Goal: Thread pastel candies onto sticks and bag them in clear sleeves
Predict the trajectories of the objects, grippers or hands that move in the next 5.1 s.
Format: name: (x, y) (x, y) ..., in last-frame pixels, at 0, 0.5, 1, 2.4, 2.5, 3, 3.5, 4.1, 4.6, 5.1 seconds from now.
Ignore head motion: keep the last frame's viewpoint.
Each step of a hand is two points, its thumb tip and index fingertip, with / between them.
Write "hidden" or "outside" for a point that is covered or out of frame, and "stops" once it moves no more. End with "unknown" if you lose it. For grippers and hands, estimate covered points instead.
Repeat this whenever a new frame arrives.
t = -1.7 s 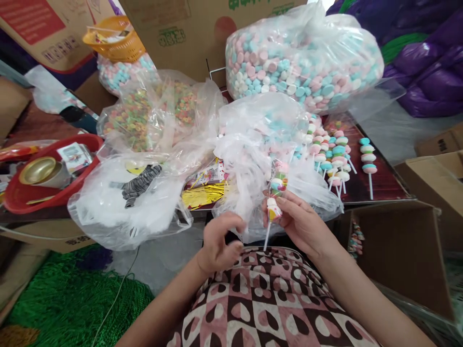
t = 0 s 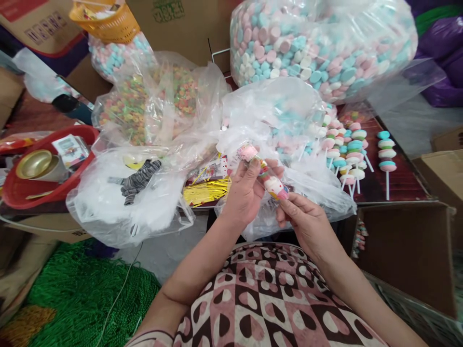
pastel candy skewer in clear sleeve: (262, 171) (281, 160) (276, 161) (270, 170) (275, 171) (280, 168) (282, 170) (307, 184) (313, 192) (309, 196)
left hand: (262, 158)/(264, 154) (287, 188)/(281, 197) (289, 189)/(277, 202) (283, 187)/(275, 201) (288, 192)/(277, 205) (286, 183)/(289, 184) (299, 194)/(302, 186) (283, 200)/(284, 202) (291, 207)/(296, 201) (289, 211)/(285, 216)
right hand: (281, 200)/(277, 201) (291, 195)/(286, 197) (286, 203)/(282, 188) (310, 209)/(294, 200) (300, 205)/(289, 205) (291, 204)/(286, 210) (287, 205)/(282, 225) (303, 195)/(300, 190) (314, 188)/(312, 181) (330, 171)/(327, 164)

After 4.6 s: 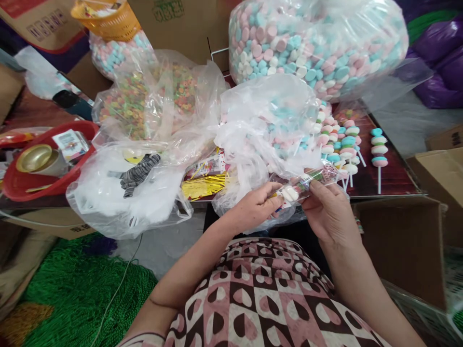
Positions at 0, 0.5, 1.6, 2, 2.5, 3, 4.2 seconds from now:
left hand: (284, 197)/(290, 193) (283, 202)/(279, 207) (270, 199)/(272, 206) (282, 196)/(274, 202) (282, 208)/(279, 199) (276, 194)/(275, 192) (294, 199)/(284, 215)
right hand: (306, 179)/(305, 173) (321, 163)/(319, 157) (324, 161)/(320, 161) (328, 159)/(322, 162) (323, 163)/(318, 163) (322, 163)/(317, 164) (303, 170)/(299, 161)

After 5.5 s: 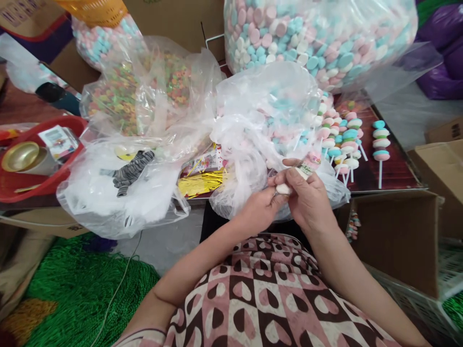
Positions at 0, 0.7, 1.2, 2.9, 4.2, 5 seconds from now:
pastel candy skewer in clear sleeve: (298, 174) (256, 161) (159, 152) (195, 158) (214, 162) (213, 155)
gold twist tie: hidden hidden hidden (206, 177) (214, 185) (214, 176)
left hand: (290, 194)/(284, 200) (253, 185)/(257, 199) (170, 169)/(184, 180) (201, 171)/(204, 184) (210, 183)/(214, 197) (210, 174)/(215, 186)
right hand: (291, 168)/(288, 163) (247, 169)/(247, 153) (218, 175)/(219, 177) (213, 180)/(208, 177) (210, 183)/(220, 187) (220, 175)/(221, 182)

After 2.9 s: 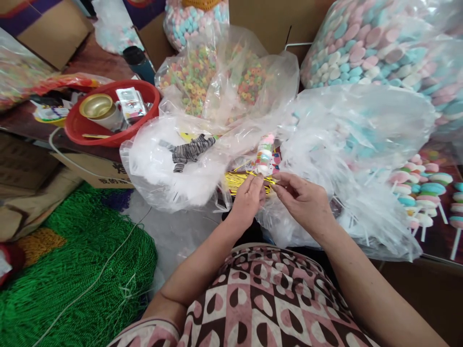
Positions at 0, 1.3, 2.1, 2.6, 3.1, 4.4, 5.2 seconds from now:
pastel candy skewer in clear sleeve: (265, 157) (288, 168) (287, 160) (288, 158) (279, 169) (267, 167) (269, 172)
gold twist tie: (268, 179) (277, 191) (279, 182) (280, 180) (278, 195) (288, 187) (286, 187)
left hand: (266, 172)/(263, 186) (277, 187)/(276, 203) (281, 179)/(279, 192) (284, 186)/(283, 191) (271, 161)/(291, 166) (286, 185)/(285, 188) (283, 185)/(285, 191)
right hand: (276, 185)/(270, 180) (276, 187)/(281, 195) (284, 182)/(282, 189) (285, 181)/(281, 182) (286, 194)/(280, 198) (289, 191)/(287, 186) (290, 189)/(287, 190)

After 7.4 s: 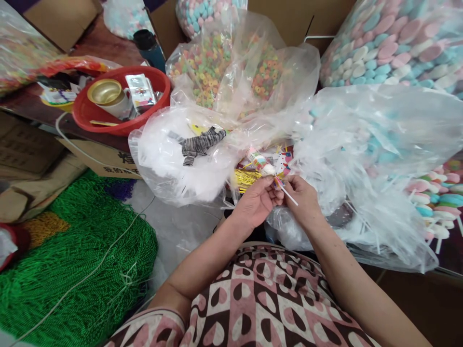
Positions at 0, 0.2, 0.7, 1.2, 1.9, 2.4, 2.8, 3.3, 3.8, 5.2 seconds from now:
pastel candy skewer in clear sleeve: (262, 164) (262, 164) (264, 167) (271, 171) (278, 165) (344, 204) (311, 199) (325, 172) (310, 173) hidden
gold twist tie: (279, 180) (280, 178) (277, 182) (274, 187) (276, 190) (302, 191) (324, 175) (316, 208) (321, 207) hidden
left hand: (274, 175)/(277, 181) (274, 176)/(276, 183) (279, 182)/(278, 185) (279, 191)/(281, 194) (285, 191)/(281, 186) (302, 196)/(312, 182) (370, 254)/(401, 265) (286, 162)/(318, 199) (309, 177)/(326, 215) (279, 165)/(277, 163)
right hand: (280, 180)/(280, 186) (284, 177)/(283, 175) (285, 188)/(272, 181) (282, 191)/(272, 189) (285, 187)/(282, 197) (309, 196)/(311, 202) (340, 175)/(330, 178) (335, 208)/(324, 211) (336, 204)/(325, 210) (404, 252)/(397, 243)

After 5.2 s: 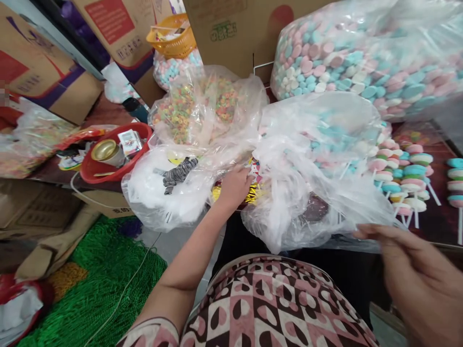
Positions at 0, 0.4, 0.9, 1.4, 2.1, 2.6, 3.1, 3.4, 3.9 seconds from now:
empty clear printed sleeve: (252, 169) (251, 169) (252, 167) (268, 189) (317, 208) (314, 210) (336, 205) (338, 212) (346, 215)
left hand: (250, 176)/(251, 174) (245, 168)/(247, 170) (253, 169)/(257, 170) (266, 181)/(269, 182) (302, 202)/(291, 206) (309, 196)/(292, 214) (318, 213)/(299, 218) (320, 206)/(300, 219) (328, 211)/(317, 220)
right hand: (360, 236)/(351, 228) (314, 235)/(302, 232) (280, 196)/(277, 182) (277, 190)/(276, 176) (325, 198)/(324, 216) (331, 203)/(322, 207) (337, 209)/(334, 188) (345, 203)/(337, 185) (366, 203)/(342, 191)

